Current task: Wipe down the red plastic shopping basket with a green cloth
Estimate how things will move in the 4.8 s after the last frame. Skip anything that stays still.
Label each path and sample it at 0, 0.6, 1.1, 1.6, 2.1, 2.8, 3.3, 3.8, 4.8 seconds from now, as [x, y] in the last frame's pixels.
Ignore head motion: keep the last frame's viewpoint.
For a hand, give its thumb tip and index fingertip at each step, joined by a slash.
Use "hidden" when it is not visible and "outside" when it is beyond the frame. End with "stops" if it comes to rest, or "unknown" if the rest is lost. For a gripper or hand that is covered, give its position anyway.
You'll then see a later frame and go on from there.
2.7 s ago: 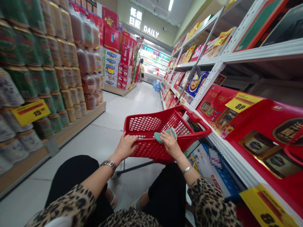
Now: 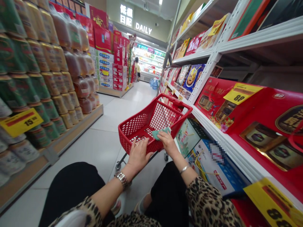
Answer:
red plastic shopping cart: [152, 126] [150, 128] [151, 128] [149, 128] [142, 127] [139, 127] [135, 124] [136, 123] [132, 119]
green cloth: [161, 134] [149, 144] [153, 145] [162, 134] [164, 123] [161, 125] [159, 121] [167, 116] [170, 112]
left hand: [148, 149]/[147, 138] [133, 140]/[127, 140] [135, 143]/[134, 142] [129, 141]/[127, 144] [117, 137]/[113, 141] [112, 137]/[109, 141] [96, 120]/[105, 118] [115, 136]/[108, 132] [106, 124]/[103, 123]
right hand: [160, 138]/[154, 136] [143, 150]/[138, 149] [150, 153]/[145, 150] [163, 137]/[157, 134] [164, 123]/[161, 120] [157, 130]/[152, 126] [156, 126]/[150, 123] [162, 121]/[158, 118] [168, 114]/[163, 112]

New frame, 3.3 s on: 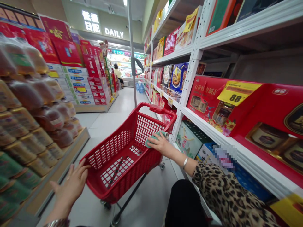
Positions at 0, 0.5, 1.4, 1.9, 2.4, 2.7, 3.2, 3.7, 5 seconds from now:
red plastic shopping cart: [129, 153] [129, 150] [124, 147] [124, 150] [137, 145] [147, 144] [149, 142] [144, 142] [117, 148]
green cloth: [156, 139] [163, 130] [165, 125] [154, 135] [155, 148] [164, 147] [159, 166] [150, 164] [161, 130]
left hand: [74, 169]/[88, 156] [106, 176]/[96, 171] [90, 166]/[88, 162] unknown
right hand: [154, 146]/[146, 145] [159, 137]/[153, 136] [164, 128]/[157, 126] [150, 141]/[144, 139] [151, 155]/[144, 153] [163, 154]/[155, 150] [150, 178]/[144, 174] [140, 176]/[135, 173] [157, 135]/[153, 131]

